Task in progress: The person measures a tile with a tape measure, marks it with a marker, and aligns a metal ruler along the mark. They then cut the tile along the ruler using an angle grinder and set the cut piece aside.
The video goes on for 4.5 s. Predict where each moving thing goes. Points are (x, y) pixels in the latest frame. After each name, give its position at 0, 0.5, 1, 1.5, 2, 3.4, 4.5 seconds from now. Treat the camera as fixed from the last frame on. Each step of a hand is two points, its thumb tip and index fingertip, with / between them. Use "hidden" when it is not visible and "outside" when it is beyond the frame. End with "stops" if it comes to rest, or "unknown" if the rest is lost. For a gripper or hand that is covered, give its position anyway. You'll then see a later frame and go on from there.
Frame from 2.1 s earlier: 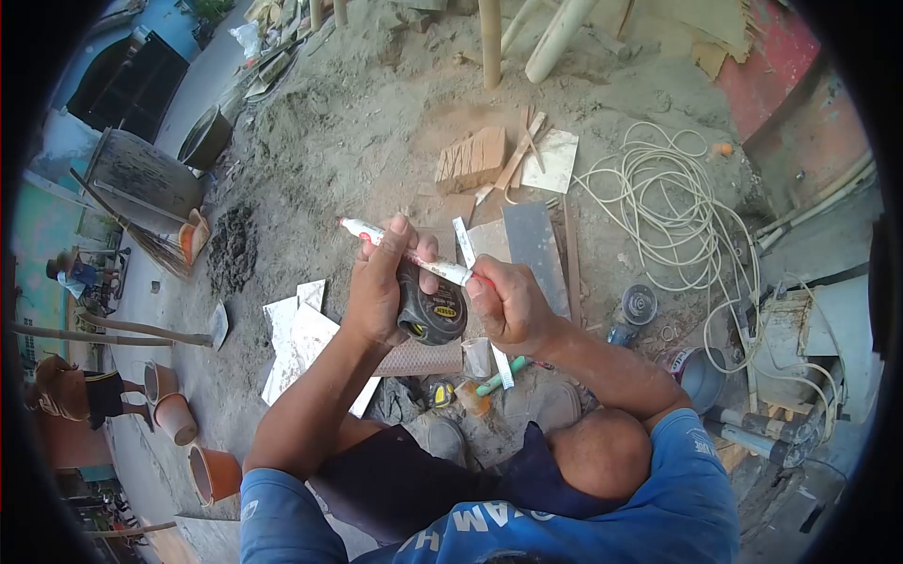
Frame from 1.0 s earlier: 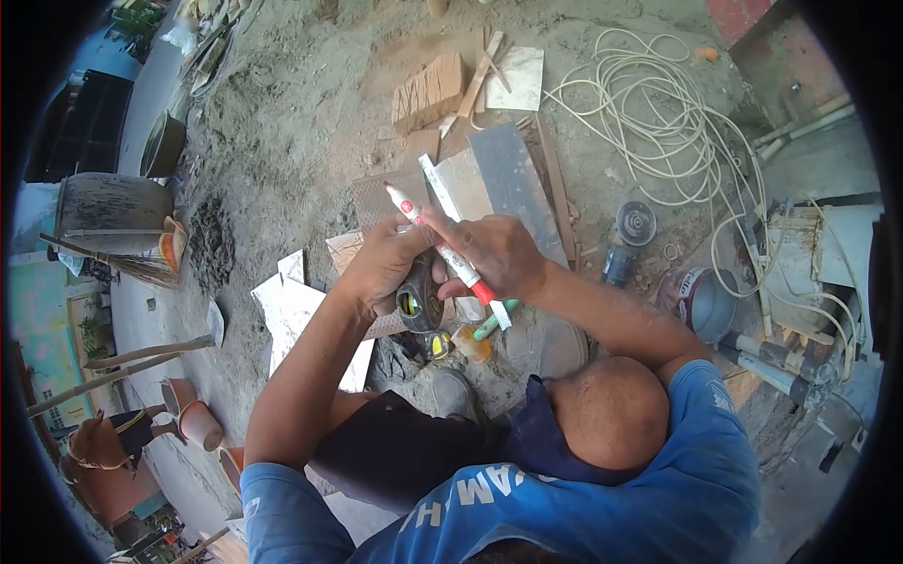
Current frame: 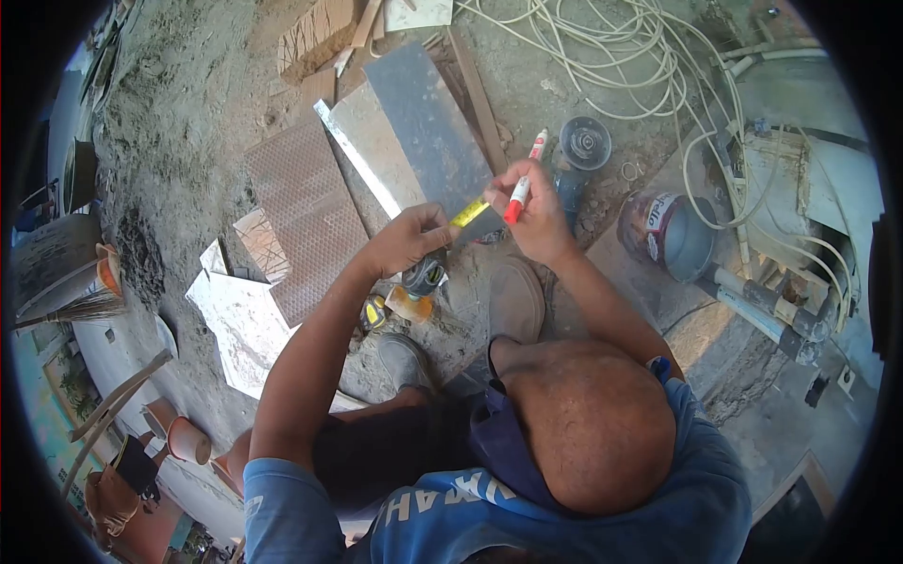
white marker with red cap: (526, 178) (540, 214) (524, 214) (524, 210) (520, 209) (524, 177) (484, 189)
left hand: (459, 233)/(447, 240) (445, 245)/(435, 256) (455, 242)/(438, 251) (449, 245)/(439, 256) (450, 244)/(442, 256) stops
right hand: (482, 201)/(499, 184) (513, 233)/(524, 206) (507, 228)/(511, 211) (511, 227)/(512, 210) (509, 228)/(508, 207) (487, 190)/(486, 185) (467, 224)/(469, 217)

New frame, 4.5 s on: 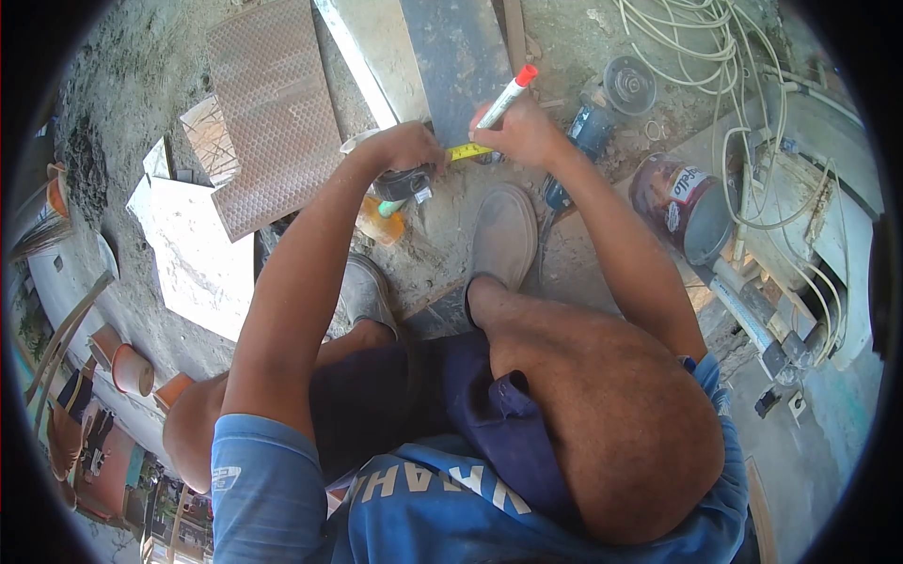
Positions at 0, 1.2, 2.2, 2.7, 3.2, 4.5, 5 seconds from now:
white marker with red cap: (505, 99) (504, 106) (516, 131) (513, 130) (510, 130) hidden (772, 45)
right hand: (475, 135)/(477, 128) (476, 139)/(477, 133) (482, 148)/(477, 134) stops

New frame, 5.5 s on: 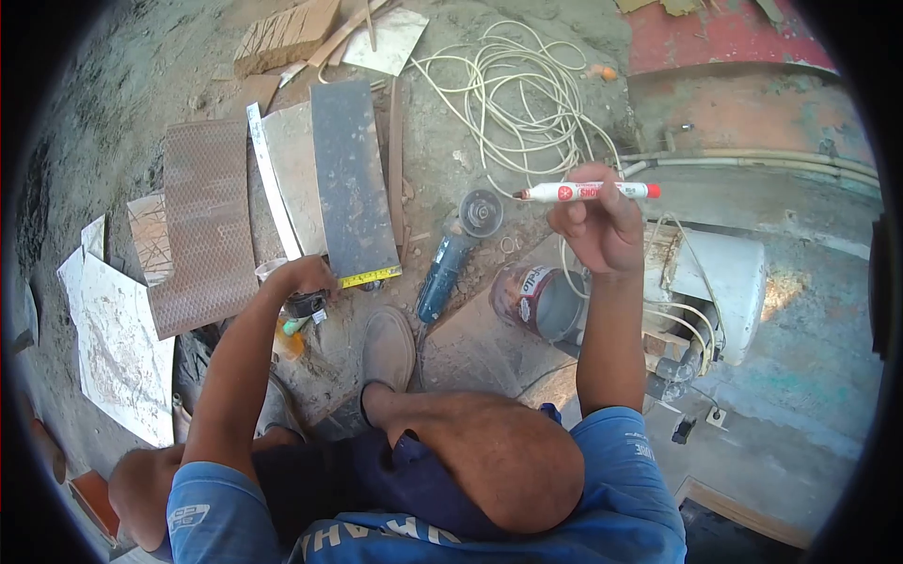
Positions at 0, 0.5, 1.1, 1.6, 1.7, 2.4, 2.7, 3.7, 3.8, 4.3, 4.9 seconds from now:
white marker with red cap: (587, 192) (588, 180) (441, 212) (404, 230) (395, 230) (375, 231) stops
right hand: (610, 187)/(575, 171) (614, 173)/(572, 165) (415, 215)/(425, 224) (372, 242)/(366, 244) (368, 258)/(367, 256) (356, 266)/(359, 259) stops

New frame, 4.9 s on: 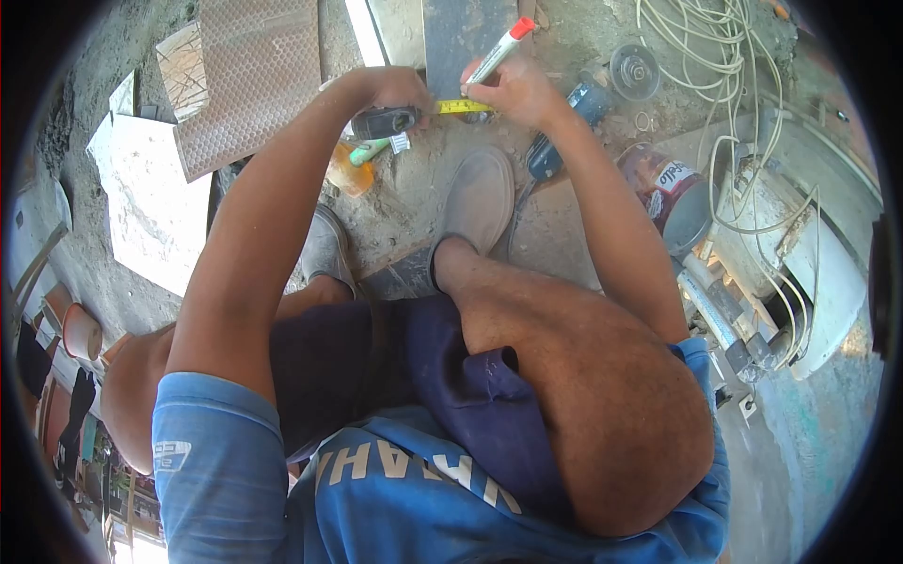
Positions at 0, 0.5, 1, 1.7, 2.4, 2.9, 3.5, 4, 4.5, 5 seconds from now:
white marker with red cap: (498, 54) (628, 37) (544, 82) (541, 163) (588, 51) outside outside stops
black tape measure: (385, 121) (379, 112) (399, 36) outside outside outside stops
dark gray rectangular tile: (463, 23) (463, 23) (472, 7) (470, 47) (473, 31) stops
left hand: (436, 112)/(421, 126) (437, 104)/(419, 115) outside/(426, 15) outside outside outside outside stops
right hand: (466, 89)/(466, 84) (571, 24)/(563, 19) (515, 60)/(527, 57) (515, 136)/(526, 125) (557, 10)/outside outside outside stops

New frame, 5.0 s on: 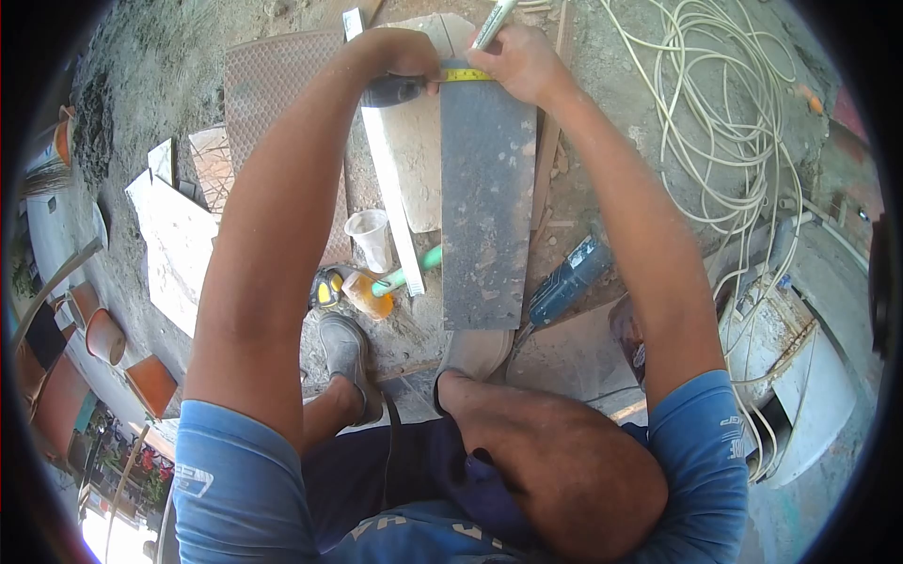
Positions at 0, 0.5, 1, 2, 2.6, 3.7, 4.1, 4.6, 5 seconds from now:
white marker with red cap: (495, 21) (503, 19) (517, 23) hidden (690, 18) (502, 39) (500, 40) (503, 38) (559, 20)

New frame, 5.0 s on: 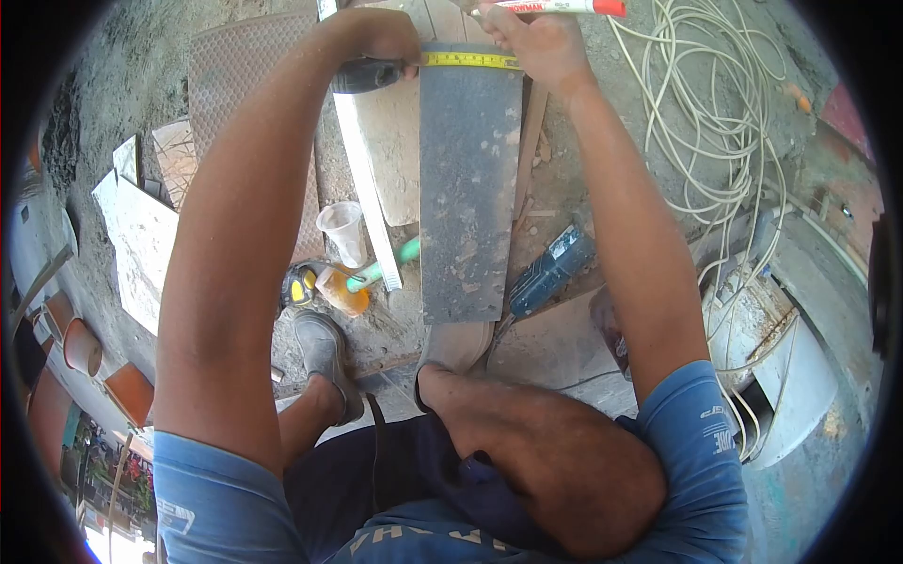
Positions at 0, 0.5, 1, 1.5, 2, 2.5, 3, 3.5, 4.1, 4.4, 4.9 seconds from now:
white marker with red cap: (553, 6) (643, 157) (535, 274) (484, 325) (496, 269) (482, 269) (480, 256) (504, 255) (591, 146) (518, 253) (474, 294)
black tape measure: (367, 73) (374, 193) (225, 344) hidden hidden hidden hidden hidden (289, 383) (289, 383) hidden
dark gray rectangular tile: (470, 183) (470, 183) (466, 206) (467, 188) (467, 128) (468, 125) (475, 123) (472, 125) (416, 122) (416, 122) (451, 149)
long metal ruler: (356, 147) (356, 147) (356, 147) (356, 147) (356, 147) (356, 147) (351, 142) (325, 121) (301, 50) (308, 120) (373, 179)
left hand: (415, 60)/(401, 72) outside/(413, 31) (242, 213)/(245, 200) (288, 304)/(285, 291) (315, 283)/(305, 265) (357, 163)/(358, 161) (352, 164)/(352, 158) (335, 143)/(329, 133) (315, 92)/(296, 87) (329, 157)/(315, 151) (398, 206)/(384, 201)
right hand: (487, 16)/(489, 16) (637, 97)/(631, 77) (517, 259)/(539, 233) (457, 333)/(487, 307) (471, 281)/(500, 245) (434, 279)/(503, 238) (442, 267)/(500, 231) (469, 269)/(516, 233) (581, 139)/(612, 119) (489, 249)/(539, 230) (441, 297)/(486, 272)

